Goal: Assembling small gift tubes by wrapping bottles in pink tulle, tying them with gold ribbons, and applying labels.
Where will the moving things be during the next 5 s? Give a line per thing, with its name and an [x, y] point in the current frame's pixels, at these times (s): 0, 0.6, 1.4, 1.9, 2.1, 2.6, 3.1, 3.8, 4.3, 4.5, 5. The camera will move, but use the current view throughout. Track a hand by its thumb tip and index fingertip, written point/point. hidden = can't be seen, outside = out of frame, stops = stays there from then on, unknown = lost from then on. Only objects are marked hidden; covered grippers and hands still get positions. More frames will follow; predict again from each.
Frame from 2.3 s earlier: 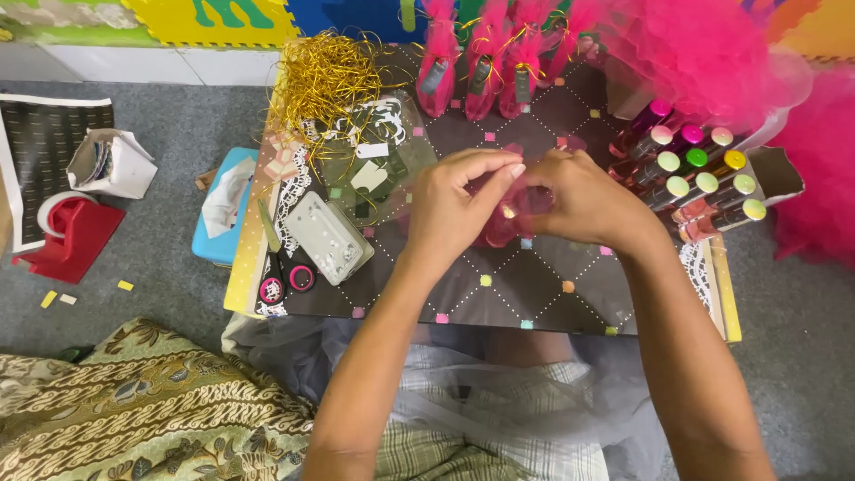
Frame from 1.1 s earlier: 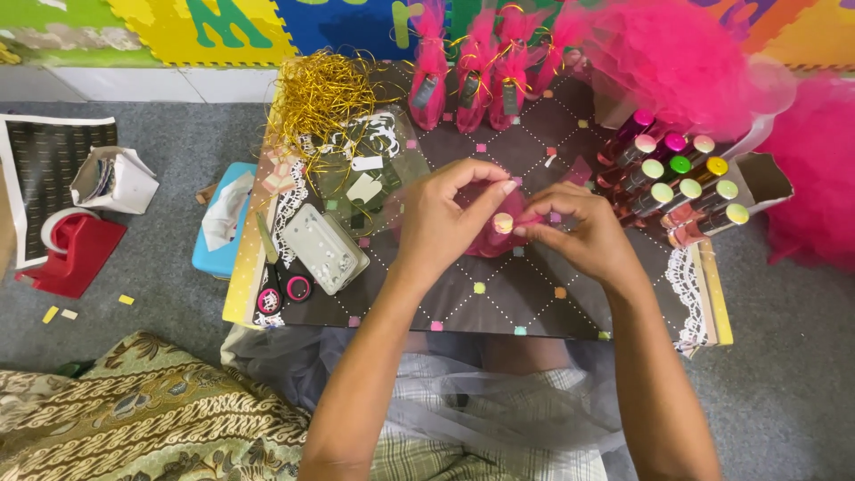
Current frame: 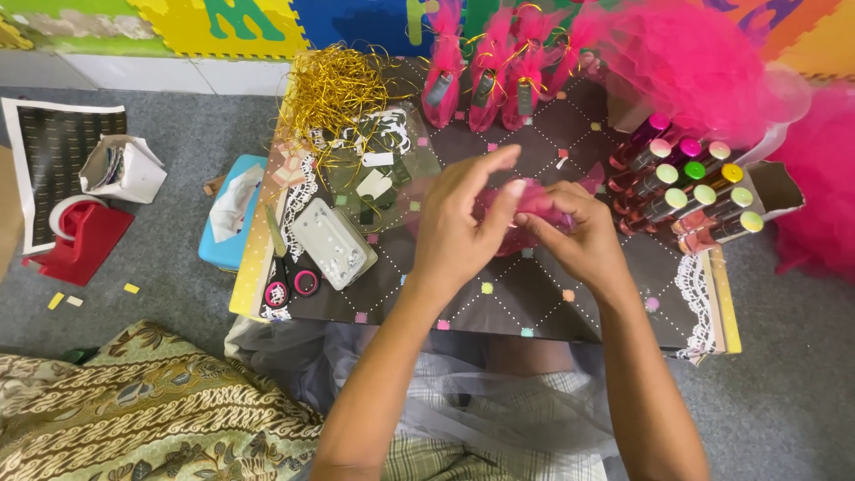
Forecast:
small bottle in pink tulle wrap: [524, 214] [502, 219] [509, 220] [513, 217] [514, 212] [517, 213] [521, 211] [522, 210] [536, 212] stops
left hand: [518, 186]/[519, 149] [449, 280]/[378, 232] [487, 220]/[488, 205] [499, 221]/[500, 201] [505, 220]/[502, 197] [489, 240]/[467, 197] [518, 234]/[525, 198] [526, 222]/[534, 200] stops
right hand: [517, 221]/[523, 219] [520, 218]/[526, 213] [519, 220]/[527, 219] [518, 225]/[521, 221] [509, 242]/[521, 218] [516, 224]/[521, 224] [518, 222]/[522, 220] [527, 212]/[534, 205] [565, 232]/[594, 198] [599, 209]/[603, 179] [611, 201]/[607, 191]

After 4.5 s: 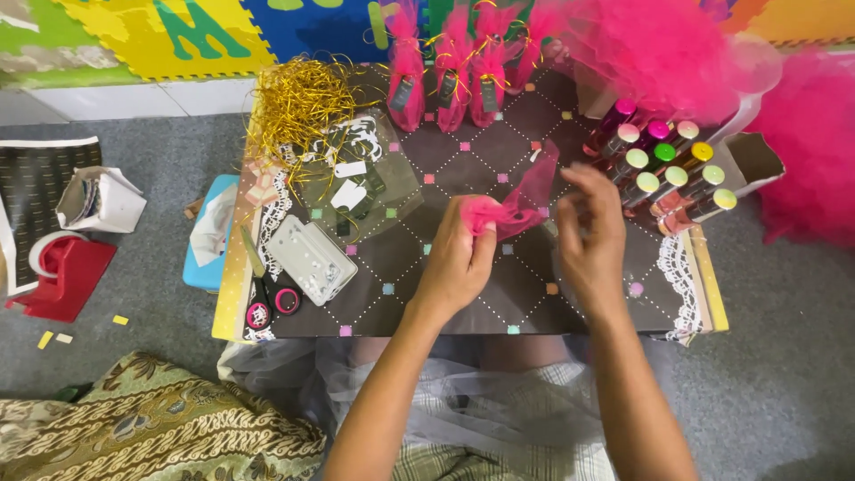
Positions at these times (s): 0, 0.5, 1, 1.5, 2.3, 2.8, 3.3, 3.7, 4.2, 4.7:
left hand: [492, 224]/[499, 207] [488, 222]/[495, 205] [491, 221]/[499, 205] [497, 220]/[508, 205] [506, 221]/[513, 206] [501, 218]/[480, 166] [499, 211]/[505, 177] [503, 206]/[503, 168] [518, 219]/[481, 168] [488, 256]/[478, 183]
right hand: [565, 203]/[565, 172] [577, 193]/[571, 183] [532, 257]/[540, 207] [511, 223]/[513, 204] [505, 217]/[502, 201] [502, 221]/[505, 198] [498, 234]/[508, 192] [494, 229]/[506, 190] [499, 220]/[506, 206] [494, 218]/[502, 216]

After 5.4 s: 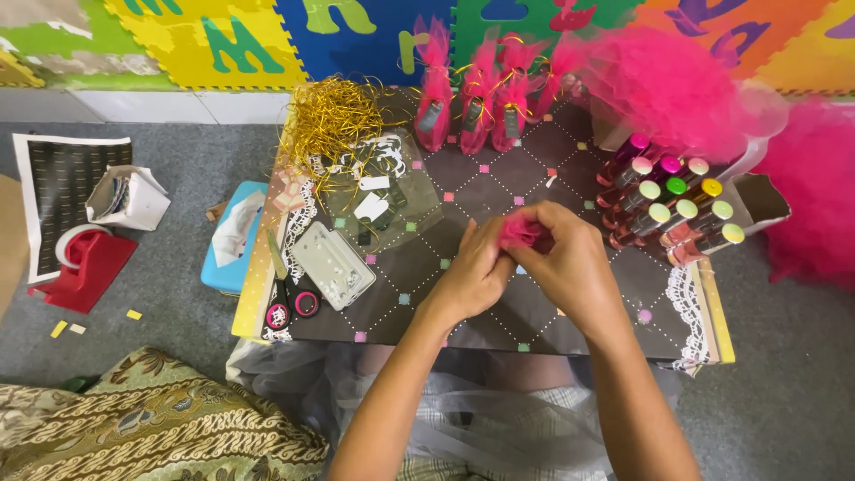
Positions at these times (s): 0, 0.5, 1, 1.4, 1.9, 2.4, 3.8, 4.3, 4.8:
small bottle in pink tulle wrap: [518, 232] [512, 239] [477, 253] [435, 278] [435, 283] [443, 280] [483, 258] [494, 259] [514, 266]
gold ribbon tie: hidden hidden hidden hidden [382, 102] [441, 113] [526, 237] [535, 217] [497, 241]
left hand: [506, 257]/[525, 224] [507, 269]/[524, 239] [478, 263]/[495, 249] [445, 286]/[456, 284] [443, 292]/[451, 293] [451, 291]/[460, 291] [491, 260]/[500, 270] [508, 262]/[512, 261] [513, 268]/[513, 254]
right hand: [507, 247]/[510, 228] [504, 255]/[505, 237] [476, 211]/[475, 209] [389, 186]/[394, 172] [395, 108]/[395, 105] [464, 104]/[454, 95] [518, 254]/[522, 250] [549, 228]/[546, 221] [526, 255]/[512, 244]

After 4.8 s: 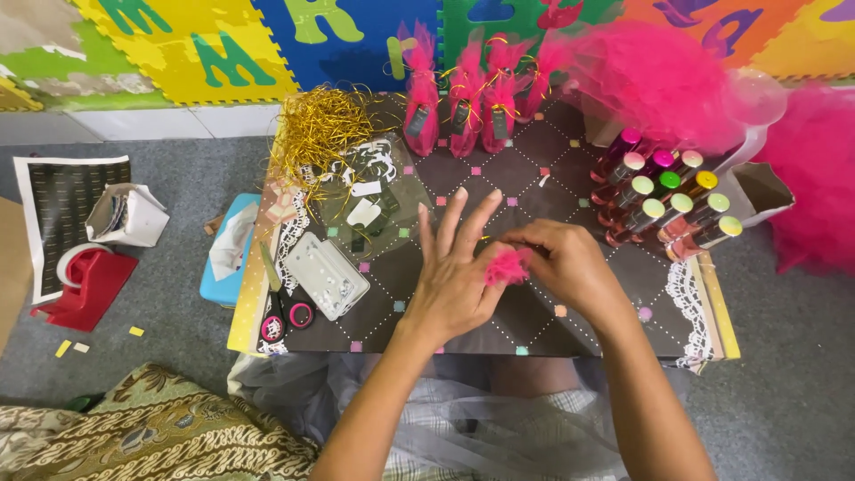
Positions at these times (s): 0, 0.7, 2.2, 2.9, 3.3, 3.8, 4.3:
small bottle in pink tulle wrap: [506, 265] [502, 252] [485, 239] [486, 228] [491, 226] [492, 235] [492, 236]
left hand: [506, 266]/[505, 253] [501, 268]/[497, 254] [483, 252]/[487, 230] [487, 245]/[476, 244] [494, 245]/[483, 241] [471, 247]/[476, 213] [474, 246]/[484, 244]
right hand: [518, 253]/[504, 243] [520, 252]/[523, 252] [510, 253]/[505, 246] [487, 264]/[492, 242] [487, 255]/[495, 243] [483, 254]/[506, 275] [485, 255]/[496, 256]

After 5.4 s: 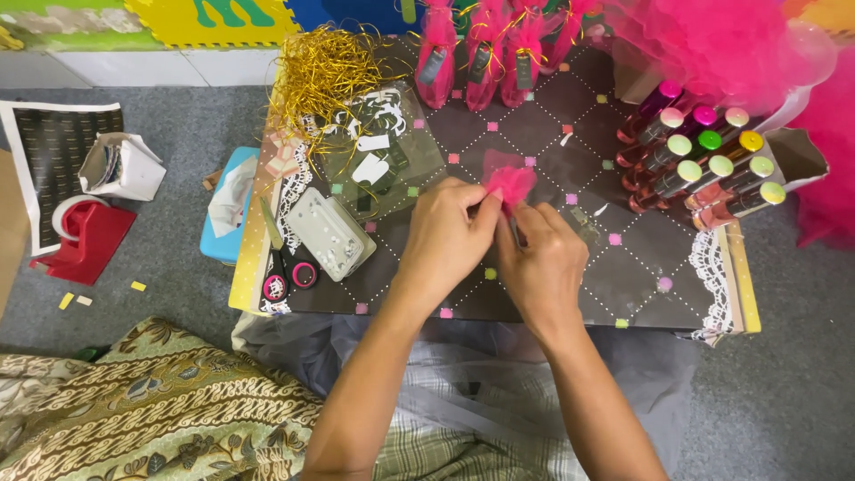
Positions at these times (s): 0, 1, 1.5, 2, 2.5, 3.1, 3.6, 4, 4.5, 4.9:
small bottle in pink tulle wrap: [509, 187] [496, 202] [498, 204] [497, 205] [500, 201] [501, 196] [500, 187] stops
gold ribbon tie: hidden [478, 219] hidden hidden hidden hidden hidden hidden hidden [513, 216]
left hand: [494, 199]/[492, 219] [482, 225]/[487, 212] [496, 215]/[493, 191] [487, 215]/[497, 199] [489, 221]/[484, 193] [502, 232]/[506, 214] [498, 223]/[510, 192] stops
right hand: [498, 213]/[509, 218] [496, 219]/[505, 229] [508, 224]/[505, 230] [504, 214]/[513, 205] [507, 211]/[508, 207] [505, 208]/[509, 205] [506, 213]/[505, 197] [507, 210]/[512, 203] [522, 220]/[507, 203] [520, 223]/[507, 191]

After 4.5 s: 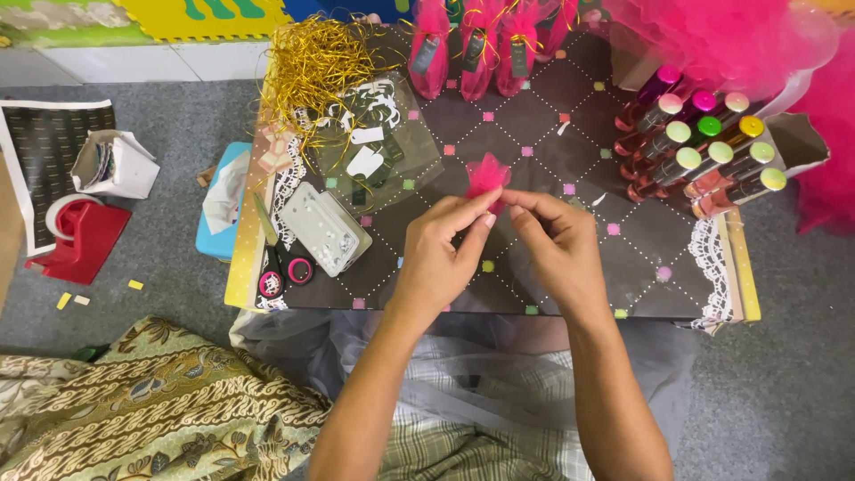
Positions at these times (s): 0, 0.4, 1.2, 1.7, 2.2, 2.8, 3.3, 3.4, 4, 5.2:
gold ribbon tie: hidden [506, 210] [501, 224] [498, 229] [500, 230] [504, 220] [503, 223] [502, 222] [494, 214] [494, 201]
left hand: [489, 218]/[502, 189] [491, 222]/[504, 186] [492, 221]/[506, 213] [492, 219]/[497, 212] [492, 221]/[498, 213] [489, 223]/[500, 217] [483, 217]/[494, 218] [483, 216]/[491, 217] [480, 212]/[485, 214] [483, 205]/[493, 207]
right hand: [515, 213]/[499, 197] [513, 217]/[500, 184] [501, 230]/[499, 185] [499, 243]/[504, 224] [504, 234]/[504, 234] [510, 230]/[516, 216] [507, 230]/[514, 218] [504, 230]/[511, 217] [503, 220]/[501, 211] [500, 195]/[501, 184]

